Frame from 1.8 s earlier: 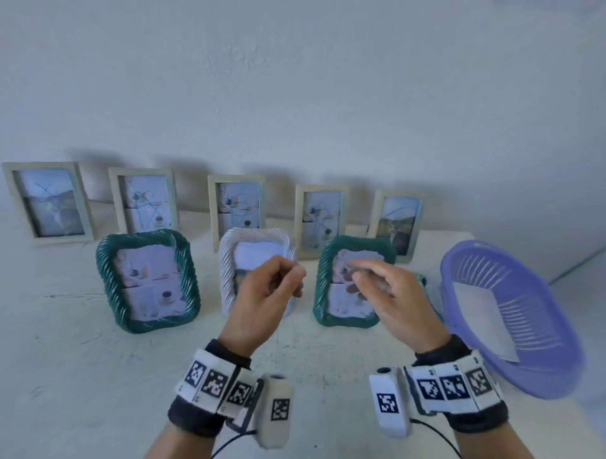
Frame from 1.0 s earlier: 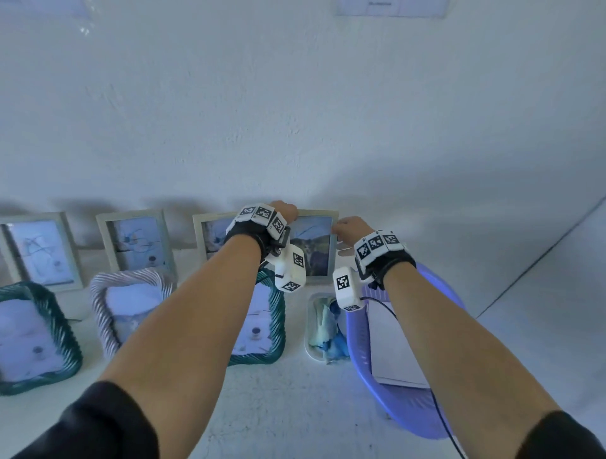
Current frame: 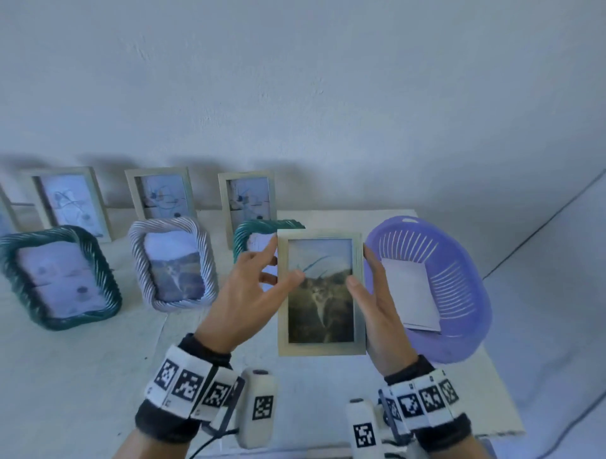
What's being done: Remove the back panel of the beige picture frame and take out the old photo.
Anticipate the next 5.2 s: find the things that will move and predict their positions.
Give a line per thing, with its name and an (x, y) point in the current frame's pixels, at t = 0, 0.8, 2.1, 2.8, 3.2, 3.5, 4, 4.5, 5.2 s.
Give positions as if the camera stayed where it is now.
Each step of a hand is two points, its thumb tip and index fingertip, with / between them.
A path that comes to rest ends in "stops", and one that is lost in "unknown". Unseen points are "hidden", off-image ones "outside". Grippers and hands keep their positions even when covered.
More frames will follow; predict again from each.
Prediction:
beige picture frame: (321, 292) (262, 372) (292, 373) (294, 383) stops
old cat photo: (321, 292) (254, 371) hidden hidden hidden hidden hidden hidden hidden
left hand: (304, 271)/(287, 230) (269, 365)/(237, 298) (269, 365)/(259, 347) (268, 368)/(254, 362) (267, 371)/(255, 363) (265, 374)/(254, 365) (261, 390)/(257, 360) (259, 392)/(258, 363) (258, 392)/(257, 366)
right hand: (347, 280)/(359, 246) (298, 336)/(282, 322) (311, 373)/(315, 372) (304, 338)/(307, 319) (298, 332)/(303, 326) (289, 330)/(305, 331) (291, 355)/(297, 347) (284, 454)/(304, 441) (284, 445)/(290, 428)

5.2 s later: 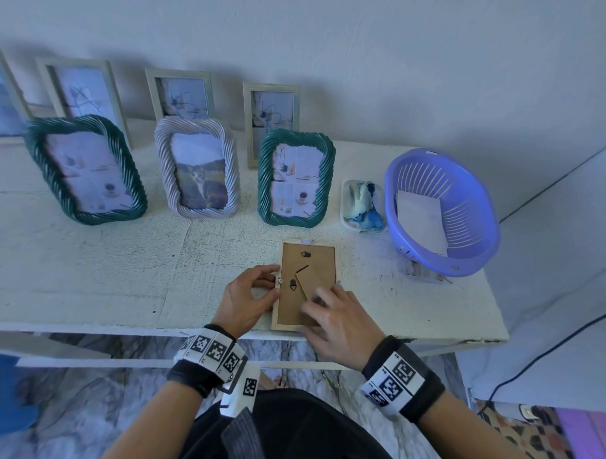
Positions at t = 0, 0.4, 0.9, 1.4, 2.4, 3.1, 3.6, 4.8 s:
brown back panel with stand: (307, 285) (306, 287) (349, 282) (364, 293) stops
old cat photo: hidden hidden (305, 286) (305, 286) (303, 286) (303, 285) (304, 280) (306, 257)
right hand: (303, 326)/(307, 317) (303, 296)/(301, 282) (342, 289)/(341, 277) (364, 302)/(358, 283) (281, 319)/(299, 255) (278, 319)/(301, 253) (279, 312)/(305, 246) (312, 272)/(320, 239)

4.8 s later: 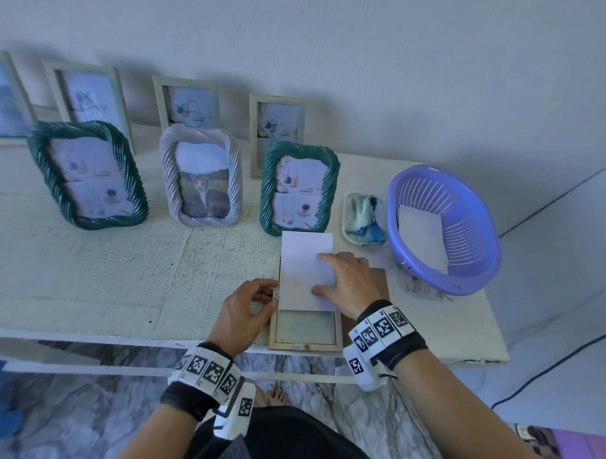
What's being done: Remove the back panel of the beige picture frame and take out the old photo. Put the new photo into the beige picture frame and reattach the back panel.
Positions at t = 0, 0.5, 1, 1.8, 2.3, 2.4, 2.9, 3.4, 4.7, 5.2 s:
old cat photo: (307, 271) (312, 265) (311, 275) (395, 319) (434, 312) (436, 300) (427, 281) (421, 288) stops
new cat photo: (422, 238) (422, 238) (422, 238) (422, 238) (422, 238) (422, 238) (422, 238) (422, 238) (446, 186) (341, 247)
purple plastic basket: (443, 229) (443, 229) (443, 229) (443, 229) (449, 227) (452, 223) (454, 223) (448, 231) stops
left hand: (274, 302)/(277, 283) (275, 305)/(277, 286) (293, 257)/(303, 245) (367, 262)/(370, 240) (411, 253)/(409, 240) (418, 246)/(415, 233) (418, 247)/(416, 233) (408, 258)/(406, 242) (397, 206)/(396, 188) (313, 241)/(318, 237)
right hand: (313, 285)/(321, 252) (331, 264)/(327, 239) (309, 275)/(309, 243) (428, 332)/(420, 332) (464, 337)/(461, 345) (464, 320)/(462, 331) (450, 281)/(453, 297) (533, 222)/(535, 228) (466, 151)/(448, 139) (375, 240)/(379, 223)

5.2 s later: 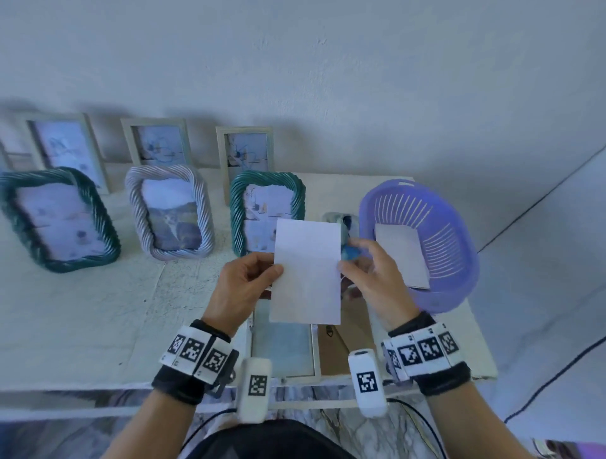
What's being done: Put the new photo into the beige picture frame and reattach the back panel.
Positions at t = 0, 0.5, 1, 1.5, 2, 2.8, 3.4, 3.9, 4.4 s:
brown back panel with stand: (346, 336) (346, 336) (346, 336) (342, 329) (351, 331) (281, 330) (281, 332) (278, 335) (277, 334)
new cat photo: (307, 272) (296, 329) (281, 330) (281, 332) (281, 332) hidden hidden hidden hidden
left hand: (278, 268)/(282, 264) (247, 317)/(244, 306) (251, 327)/(247, 311) (250, 328)/(248, 311) (251, 329)/(247, 311) (251, 329)/(247, 311) (250, 329)/(247, 311) (248, 330)/(246, 319) (250, 329)/(259, 327)
right hand: (340, 262)/(344, 244) (324, 316)/(318, 316) (305, 315)/(304, 307) (315, 326)/(319, 312) (354, 347)/(364, 324) (277, 350)/(287, 334) (320, 332)/(308, 327) (303, 336)/(316, 330) (303, 334)/(316, 330)

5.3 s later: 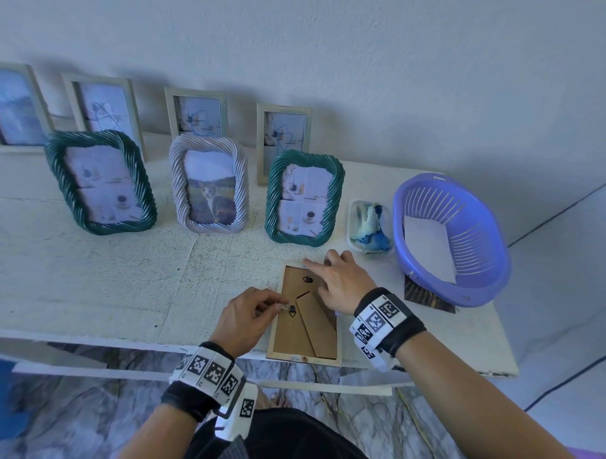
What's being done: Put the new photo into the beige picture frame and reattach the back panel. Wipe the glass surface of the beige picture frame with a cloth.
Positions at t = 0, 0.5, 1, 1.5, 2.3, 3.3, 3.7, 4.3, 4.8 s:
beige picture frame: (307, 315) (306, 314) (305, 314) (305, 313) (312, 305) (297, 286) (279, 284) (288, 287) (296, 291)
new cat photo: hidden hidden hidden hidden hidden (297, 286) (280, 284) (289, 286) (294, 292)
blue and white cloth: (369, 228) (369, 228) (369, 228) (369, 228) (369, 228) (369, 228) (371, 212) (354, 248) (309, 265)
left hand: (280, 305)/(288, 303) (279, 305)/(287, 302) (279, 305)/(286, 301) (278, 304)/(287, 301) (296, 281)/(294, 268) (270, 256)/(270, 229) (248, 258)/(248, 229) (257, 260)/(254, 231) (267, 264)/(261, 234)
right hand: (320, 283)/(304, 257) (326, 283)/(307, 266) (290, 365)/(315, 283) (292, 346)/(311, 284) (339, 289)/(335, 269) (354, 238)/(355, 219) (360, 225)/(367, 211) (354, 258)/(353, 237) (306, 281)/(298, 270)

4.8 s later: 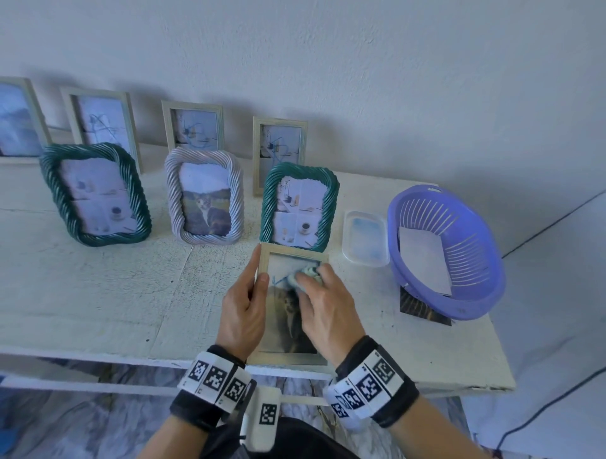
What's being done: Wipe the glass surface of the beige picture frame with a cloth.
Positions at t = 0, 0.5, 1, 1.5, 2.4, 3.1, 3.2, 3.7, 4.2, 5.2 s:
beige picture frame: (290, 305) (295, 307) (300, 309) (301, 312) (299, 305) (297, 302) (298, 300) (299, 308) (302, 313) (305, 313)
new cat photo: (288, 305) (294, 307) (297, 309) (300, 312) (299, 305) (297, 302) (298, 299) (299, 306) (302, 310) (305, 313)
blue and white cloth: (303, 278) (301, 280) (294, 273) (295, 285) (316, 275) (310, 319) (315, 297) (296, 312) (299, 330) (308, 277)
left hand: (261, 277)/(256, 247) (269, 276)/(262, 246) (272, 274)/(267, 244) (275, 278)/(271, 249) (266, 273)/(262, 244) (266, 267)/(263, 240) (265, 266)/(262, 238) (270, 269)/(268, 243) (273, 274)/(271, 248) (278, 276)/(275, 247)
right hand: (300, 294)/(293, 283) (304, 293)/(296, 282) (300, 292)/(290, 283) (303, 295)/(295, 293) (324, 292)/(312, 282) (315, 329)/(306, 325) (320, 309)/(312, 303) (301, 325)/(295, 321) (306, 337)/(302, 342) (311, 289)/(300, 286)

